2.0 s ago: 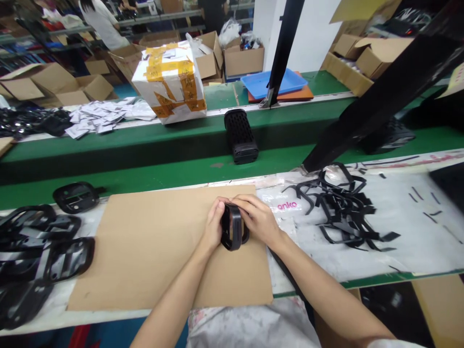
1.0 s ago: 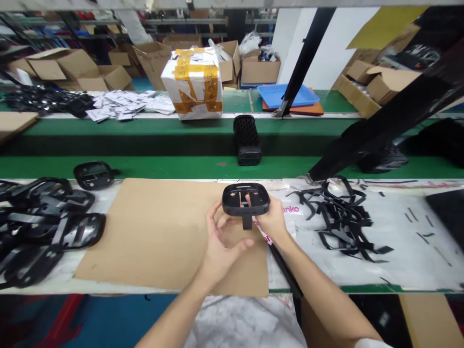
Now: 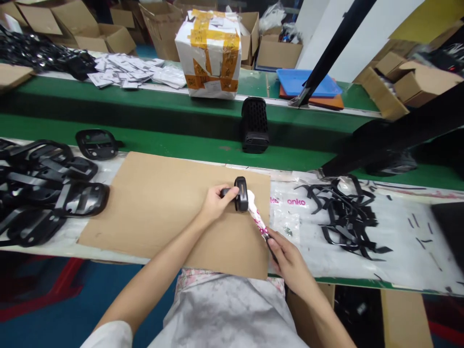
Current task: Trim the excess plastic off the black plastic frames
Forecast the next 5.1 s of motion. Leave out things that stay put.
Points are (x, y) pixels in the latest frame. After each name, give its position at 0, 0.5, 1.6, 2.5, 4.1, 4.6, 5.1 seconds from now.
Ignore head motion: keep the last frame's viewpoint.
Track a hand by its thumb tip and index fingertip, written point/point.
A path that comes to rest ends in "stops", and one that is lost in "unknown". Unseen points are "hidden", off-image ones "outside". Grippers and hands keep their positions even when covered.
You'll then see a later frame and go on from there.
black plastic frame with handle: (239, 194) (238, 194) (240, 196) (227, 188) outside (24, 155) hidden
black plastic frame with handle: (97, 144) (97, 144) (97, 144) (97, 144) (97, 144) (97, 144) (106, 149)
hammer with white-wrapped head: (262, 229) (266, 218) (262, 223) (280, 223) (268, 188) (268, 188) (281, 225)
left hand: (235, 185)/(223, 199) (234, 185)/(228, 203) (235, 185)/(228, 202) (195, 158)/(208, 187) outside (40, 159)/(36, 162) (103, 137)/(99, 131)
right hand: (271, 238)/(261, 228) (274, 236)/(271, 221) (270, 237)/(267, 224) (283, 235)/(282, 223) unknown

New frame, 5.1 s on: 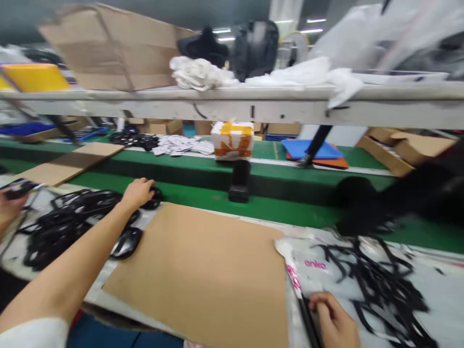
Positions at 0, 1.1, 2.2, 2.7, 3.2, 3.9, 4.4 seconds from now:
black plastic frame with handle: (151, 198) (220, 261) (262, 249) (261, 246) (261, 247) (265, 249) (263, 251)
hammer with white-wrapped head: (298, 290) (305, 304) stops
thin black strip: hidden (323, 250) (271, 234) hidden hidden hidden hidden
left hand: (153, 190)/(152, 185) (223, 261)/(222, 249) (259, 233)/(261, 233) (255, 228)/(258, 231) (256, 229)/(257, 231) (262, 234)/(261, 234) (264, 238)/(260, 235)
right hand: (316, 299)/(310, 306) (327, 236)/(323, 234) (276, 235)/(273, 238) (278, 235)/(274, 237) (277, 234)/(274, 233) (277, 234)/(275, 233) (274, 237)/(274, 234)

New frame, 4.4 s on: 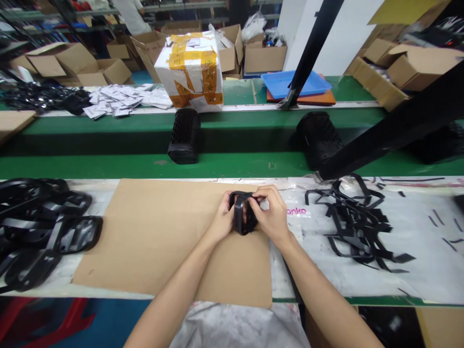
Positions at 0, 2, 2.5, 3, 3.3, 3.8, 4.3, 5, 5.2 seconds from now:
black plastic frame with handle: (243, 213) (245, 215) (247, 215) (247, 219) (250, 222) (249, 220) (263, 208) (238, 196) (231, 212)
left hand: (242, 200)/(239, 196) (245, 202)/(246, 203) (247, 205)/(244, 208) (242, 199)/(243, 210) (239, 195)/(239, 212) (238, 194)/(237, 211) (250, 207)/(246, 211) (220, 190)/(224, 187) (216, 186)/(225, 198)

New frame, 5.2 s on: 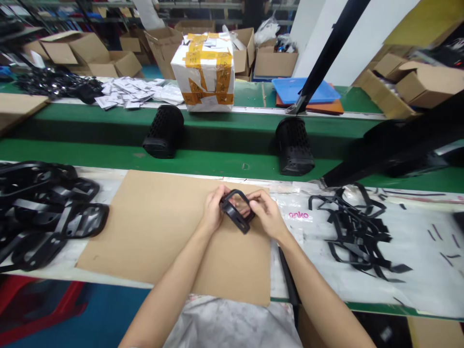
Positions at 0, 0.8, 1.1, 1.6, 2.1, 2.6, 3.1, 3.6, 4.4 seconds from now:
black plastic frame with handle: (237, 210) (249, 217) (248, 216) (248, 221) (232, 210) (233, 217) (228, 204) (228, 199) (246, 228)
left hand: (225, 184)/(232, 196) (240, 194)/(234, 208) (238, 194)/(232, 209) (239, 201)/(234, 212) (221, 193)/(220, 204) (224, 201)/(222, 213) (217, 183)/(220, 200) (216, 181)/(220, 197) (246, 198)/(241, 214)
right hand: (249, 202)/(248, 198) (249, 200)/(242, 196) (249, 199)/(241, 197) (247, 203)/(240, 201) (242, 205)/(240, 201) (243, 207)/(245, 217) (243, 208)/(254, 215) (247, 207)/(250, 209) (253, 205)/(250, 208)

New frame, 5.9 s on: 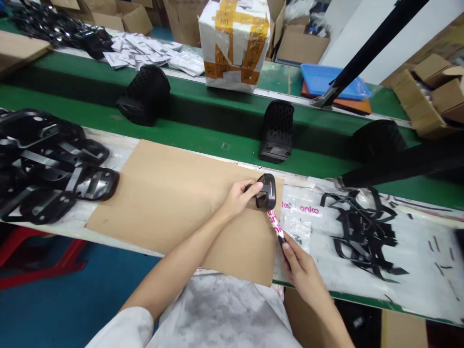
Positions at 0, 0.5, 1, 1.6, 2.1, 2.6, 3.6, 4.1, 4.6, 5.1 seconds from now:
black plastic frame with handle: (264, 192) (262, 191) (262, 192) (263, 190) (264, 190) (250, 178) (267, 193) (268, 199) (258, 214) (279, 226)
hammer with white-wrapped head: (279, 234) (278, 233) (289, 231) (308, 229) (302, 226) (300, 218) hidden (288, 198) (280, 195) (331, 186)
left hand: (263, 182)/(251, 196) (262, 182)/(251, 195) (262, 181)/(249, 194) (262, 182)/(249, 195) (262, 181)/(250, 195) (229, 155)/(232, 182) (243, 163)/(243, 192) (255, 169)/(252, 193) (249, 179)/(246, 204) (271, 213)/(264, 204)
right hand: (282, 243)/(275, 230) (282, 243)/(276, 233) (288, 250)/(289, 234) (300, 254)/(309, 236) (294, 250)/(299, 233) (293, 242)/(296, 227) unknown

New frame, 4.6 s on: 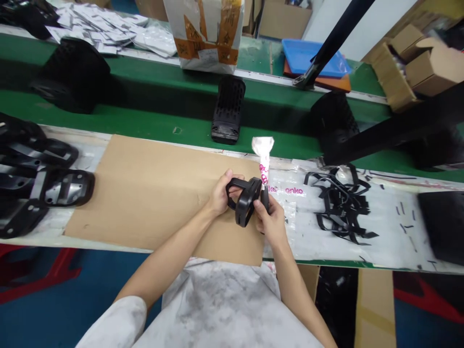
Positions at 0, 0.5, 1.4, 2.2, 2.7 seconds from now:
black plastic frame with handle: (244, 200) (264, 209) (261, 248) (273, 247) (275, 205)
hammer with white-wrapped head: (265, 180) (309, 166) (284, 181) (277, 184) (282, 167)
left hand: (231, 167)/(232, 193) (254, 198)/(250, 190) (251, 213)/(254, 210) (254, 219)/(248, 223) (258, 218)/(256, 217)
right hand: (255, 201)/(254, 199) (277, 194)/(276, 198) (256, 218)/(265, 212) (260, 224)/(265, 218) (275, 217)/(270, 214)

